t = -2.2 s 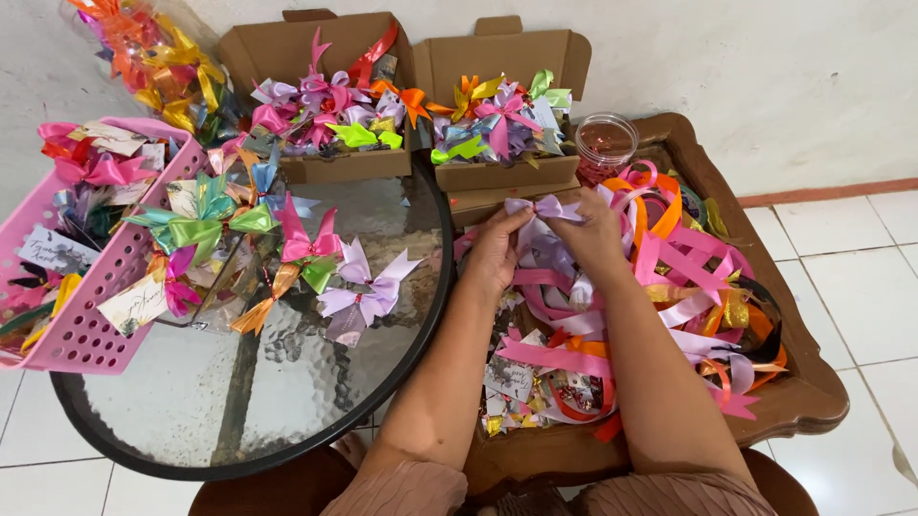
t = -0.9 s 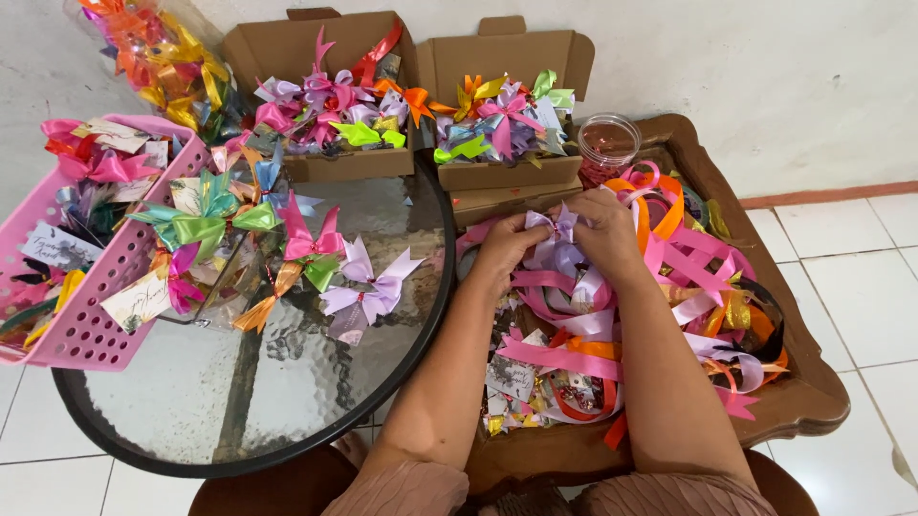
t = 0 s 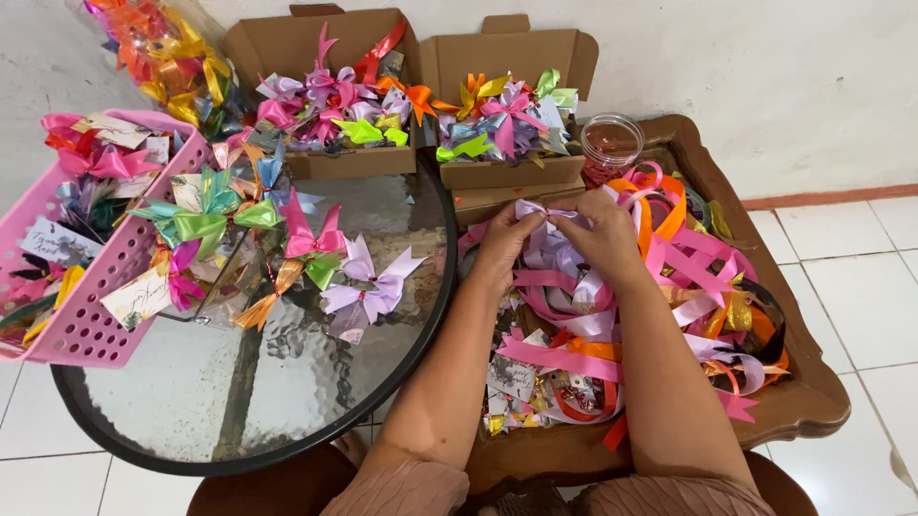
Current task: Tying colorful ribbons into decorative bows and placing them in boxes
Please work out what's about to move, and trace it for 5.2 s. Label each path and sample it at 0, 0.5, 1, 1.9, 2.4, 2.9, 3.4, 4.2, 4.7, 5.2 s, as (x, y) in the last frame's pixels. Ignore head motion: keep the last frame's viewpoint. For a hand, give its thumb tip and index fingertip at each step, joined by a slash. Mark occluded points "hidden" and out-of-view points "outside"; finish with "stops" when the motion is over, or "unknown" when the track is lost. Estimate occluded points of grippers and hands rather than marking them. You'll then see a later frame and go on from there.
right hand: (551, 218)/(552, 206) (557, 219)/(558, 214) (551, 228)/(555, 213) (540, 216)/(543, 224) (546, 221)/(544, 224) (557, 200)/(553, 200) (545, 232)/(549, 233) (548, 212)/(551, 204) (550, 213)/(553, 207) (540, 219)/(540, 214)

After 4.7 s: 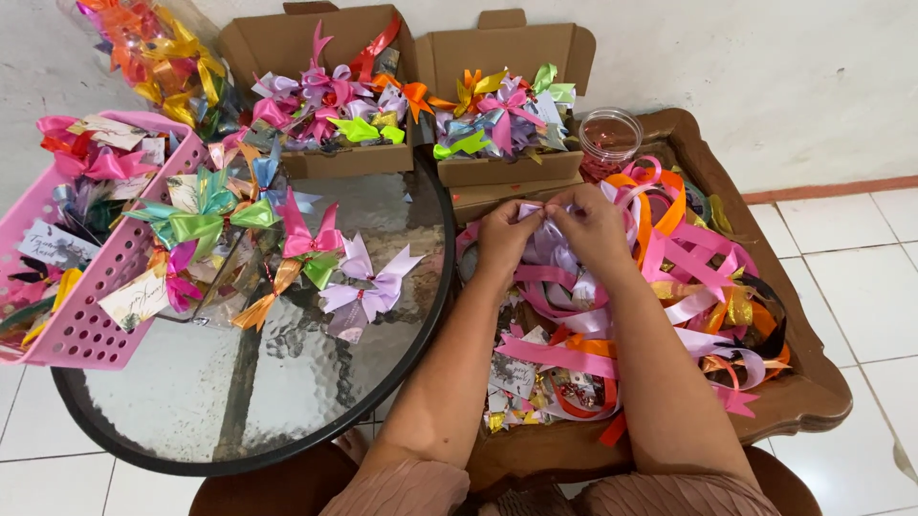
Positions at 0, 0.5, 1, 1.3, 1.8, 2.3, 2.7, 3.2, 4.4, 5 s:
left hand: (545, 217)/(545, 205) (537, 206)/(535, 198) (537, 200)/(532, 196) (543, 203)/(536, 199) (555, 216)/(551, 209) (541, 207)/(536, 199) (547, 209)/(539, 201) (546, 208)/(539, 203) (524, 195)/(526, 203) (536, 205)/(529, 200)

